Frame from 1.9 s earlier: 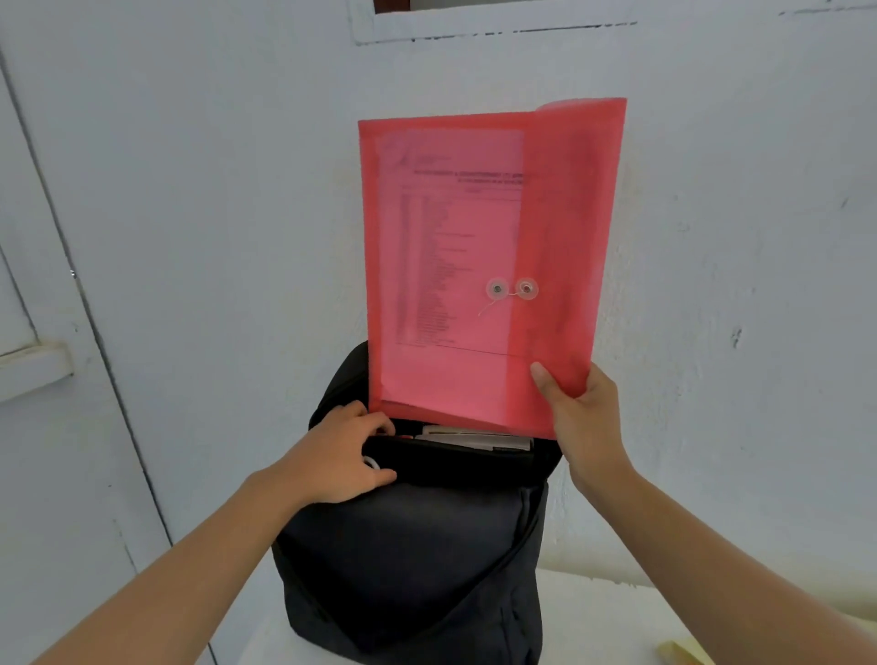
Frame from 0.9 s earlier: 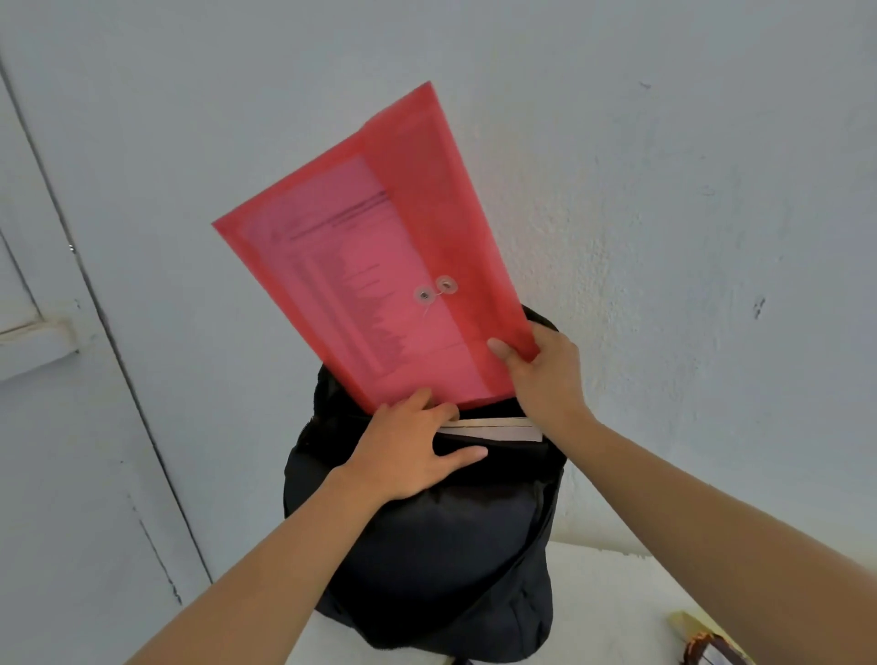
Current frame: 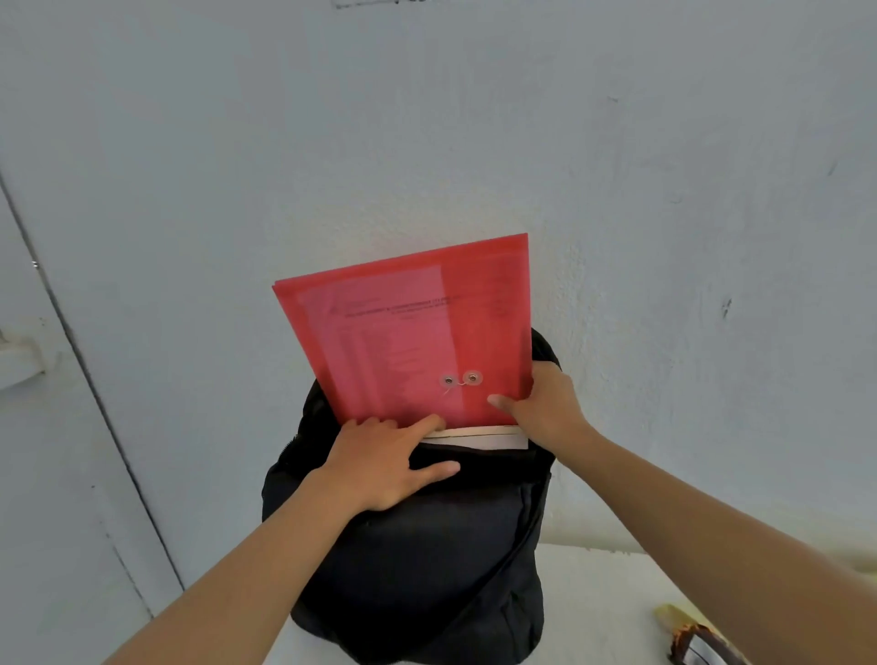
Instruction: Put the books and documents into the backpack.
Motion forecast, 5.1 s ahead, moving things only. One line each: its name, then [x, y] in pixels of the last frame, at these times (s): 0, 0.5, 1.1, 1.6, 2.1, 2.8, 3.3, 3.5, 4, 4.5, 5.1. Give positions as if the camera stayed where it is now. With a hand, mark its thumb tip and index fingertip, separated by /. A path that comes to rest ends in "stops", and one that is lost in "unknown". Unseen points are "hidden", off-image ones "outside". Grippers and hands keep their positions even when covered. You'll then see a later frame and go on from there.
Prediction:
red plastic document folder: [418, 343] [448, 366] [419, 374] [434, 378] [421, 374] [427, 377] [425, 377] [420, 376] [436, 378] [427, 376] [416, 365]
left hand: [459, 463]/[445, 425] [454, 464]/[444, 427] [454, 464]/[447, 427] [410, 423]/[393, 438] [344, 394]/[340, 393] [356, 395]/[354, 371] [340, 339]/[343, 343] [338, 344]/[335, 345] [368, 349]/[345, 336] [375, 382]/[361, 333] [471, 337]/[469, 324]
right hand: [488, 398]/[500, 384] [501, 393]/[518, 378] [478, 379]/[493, 360] [494, 394]/[508, 356] [509, 392]/[503, 386] [484, 382]/[498, 374] [488, 387]/[510, 397] [484, 364]/[513, 405] [530, 350]/[511, 379] [507, 371]/[509, 348] [565, 370]/[563, 353]

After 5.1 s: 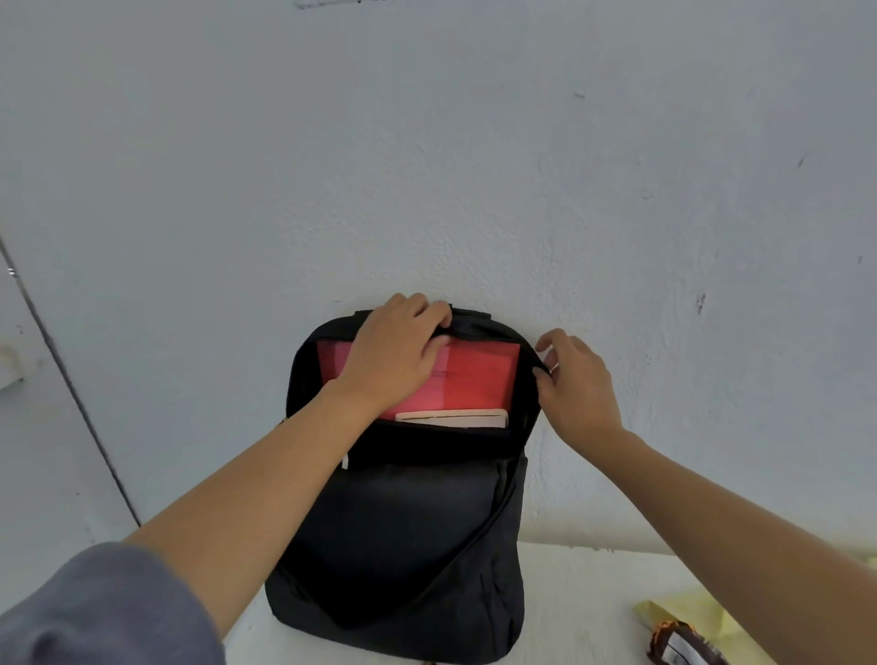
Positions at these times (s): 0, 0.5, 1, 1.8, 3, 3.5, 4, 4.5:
yellow striped towel: [713, 620] [713, 620] [713, 620] [713, 620] outside outside outside outside
left hand: [445, 336]/[442, 324] [472, 392]/[483, 352] [547, 443]/[549, 443] [852, 664]/[826, 598] outside outside outside outside
right hand: [541, 368]/[538, 351] [521, 357]/[535, 380] [623, 424]/[622, 445] outside outside outside outside outside

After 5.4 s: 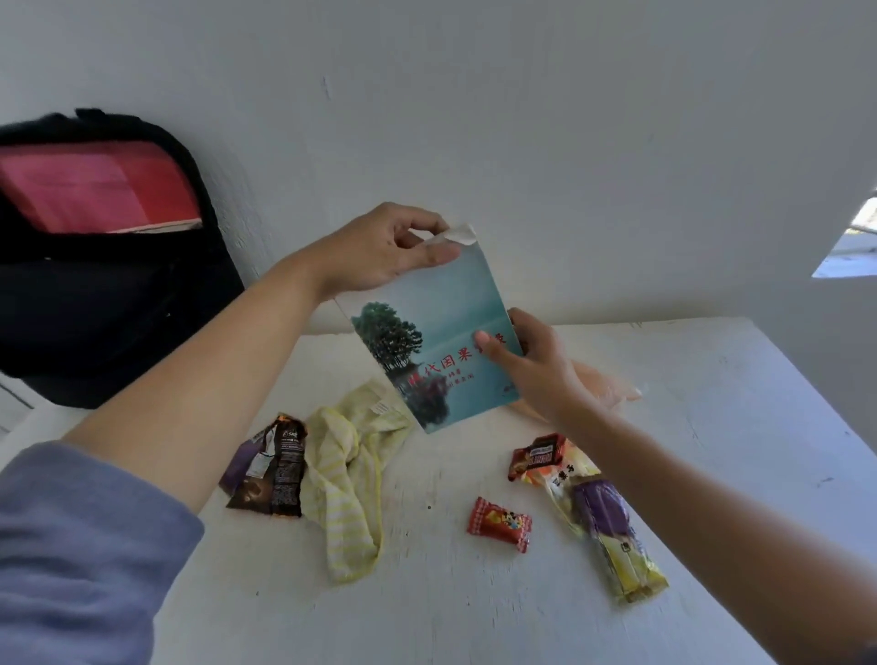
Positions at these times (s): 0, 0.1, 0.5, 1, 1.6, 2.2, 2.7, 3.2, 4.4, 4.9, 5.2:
teal book with tree cover: [432, 333] [429, 327] [398, 251] [152, 159] [107, 105] [100, 170] [68, 185] [118, 199] [144, 224] stops
left hand: [461, 240]/[459, 253] [444, 234]/[434, 252] [328, 245]/[341, 243] [71, 171]/[77, 138] [71, 196]/[105, 208] [110, 244]/[134, 230] [106, 237]/[118, 242] [76, 198]/[69, 168] [105, 228]/[135, 242] [104, 227]/[127, 248] [107, 241]/[126, 237]
right hand: [478, 332]/[486, 339] [474, 328]/[480, 334] [434, 260]/[431, 251] [196, 203]/[205, 184] [118, 136]/[133, 125] [118, 170]/[125, 158] [82, 169]/[109, 185] [143, 197]/[152, 154] [179, 240]/[185, 243] [183, 247]/[189, 240] [158, 242]/[149, 230]

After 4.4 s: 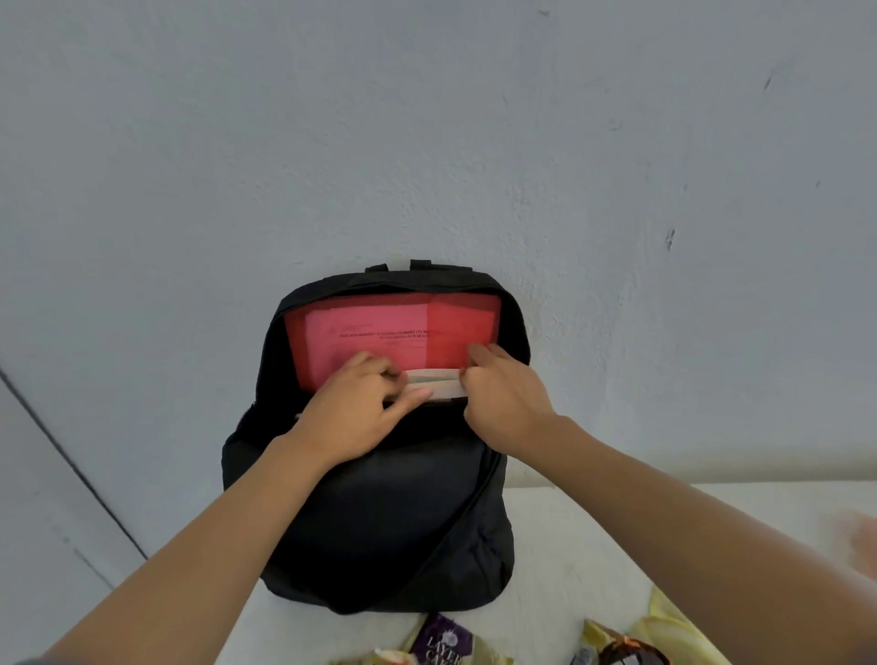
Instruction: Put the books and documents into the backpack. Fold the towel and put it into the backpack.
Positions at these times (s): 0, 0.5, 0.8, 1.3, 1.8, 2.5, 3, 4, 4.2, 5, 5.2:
teal book with tree cover: [436, 374] [439, 377] [459, 381] stops
yellow striped towel: [674, 633] [674, 633] [674, 633] [674, 633] outside outside outside [761, 471] [763, 468] [704, 511] [719, 419]
left hand: [426, 387]/[404, 390] [422, 385]/[402, 399] [458, 410]/[477, 404] [736, 629]/[747, 601] outside/[760, 644] outside [801, 600]/[815, 594] [743, 448]/[746, 434] [749, 396]/[752, 393] [628, 405]/[636, 430] [641, 336]/[640, 305]
right hand: [479, 394]/[478, 395] [485, 402]/[472, 390] [519, 411]/[498, 395] [743, 569]/[726, 568] outside outside/[812, 605] [808, 614]/[766, 593] outside outside [860, 440]/[851, 422] outside

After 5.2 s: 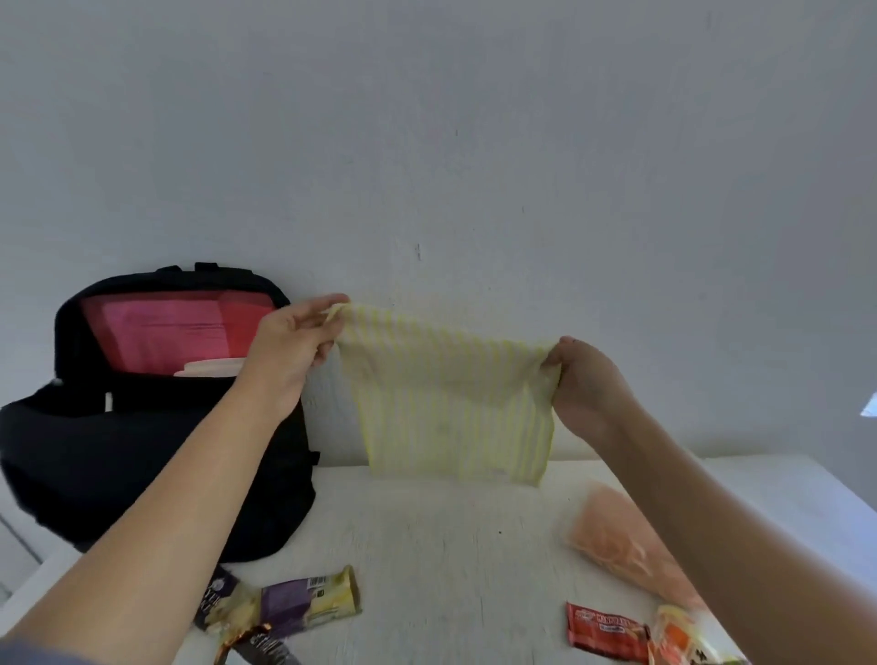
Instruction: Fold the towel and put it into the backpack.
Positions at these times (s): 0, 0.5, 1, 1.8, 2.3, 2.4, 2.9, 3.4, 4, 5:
yellow striped towel: [449, 400] [478, 571] [473, 611] [475, 589] [462, 569] [458, 572] [452, 570] [453, 563] [453, 567] [486, 533]
left hand: [343, 327]/[347, 303] [399, 632]/[380, 612] [398, 655]/[374, 649] [416, 521]/[410, 523] [379, 498]/[372, 507] [375, 515]/[366, 518] [371, 515]/[370, 509] [362, 509]/[360, 494] [371, 510]/[367, 504] [467, 426]/[441, 407]
right hand: [541, 368]/[559, 354] [559, 600]/[554, 574] outside/[535, 599] [533, 565]/[534, 557] [544, 502]/[529, 482] [528, 492]/[519, 483] [523, 502]/[506, 483] [512, 496]/[499, 480] [502, 491]/[512, 489] [469, 429]/[462, 431]

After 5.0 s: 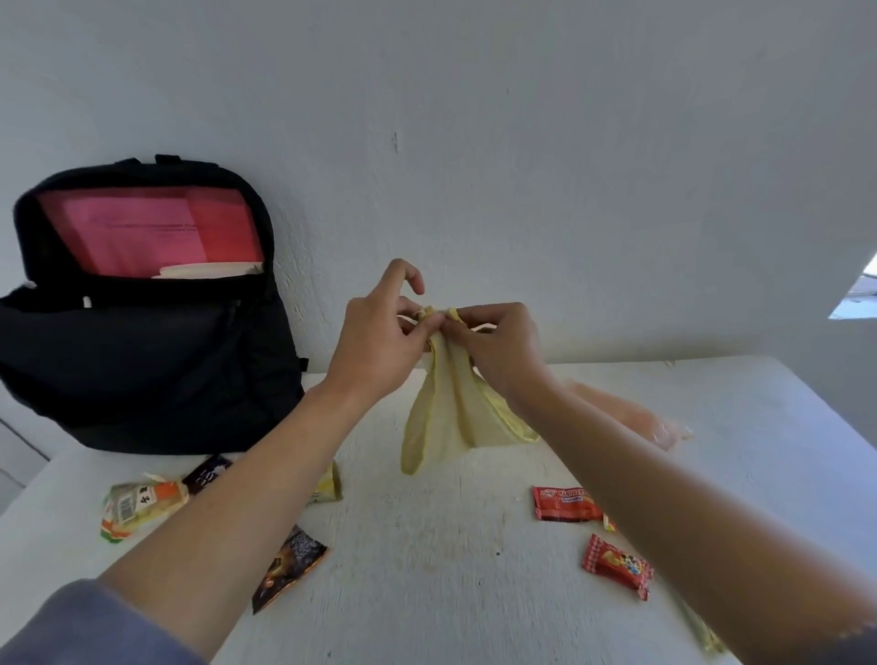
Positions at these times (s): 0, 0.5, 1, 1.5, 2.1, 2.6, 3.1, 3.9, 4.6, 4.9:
yellow striped towel: [456, 398] [453, 397] [428, 383] [419, 426] [417, 453] [410, 447] [424, 449] [431, 462] [428, 466] [429, 488]
left hand: [443, 313]/[417, 294] [444, 267]/[440, 272] [393, 341]/[383, 339] [391, 458]/[393, 454] [385, 444]/[386, 451] [386, 437]/[386, 405] [415, 443]/[415, 442] [419, 453]/[412, 422] [414, 462]/[411, 428] [395, 475]/[406, 473]
right hand: [445, 317]/[439, 319] [419, 319]/[424, 325] [461, 320]/[456, 321] [468, 455]/[457, 449] [451, 426]/[447, 420] [446, 417]/[446, 393] [446, 425]/[450, 414] [450, 449]/[453, 418] [462, 460]/[434, 441] [468, 478]/[439, 472]

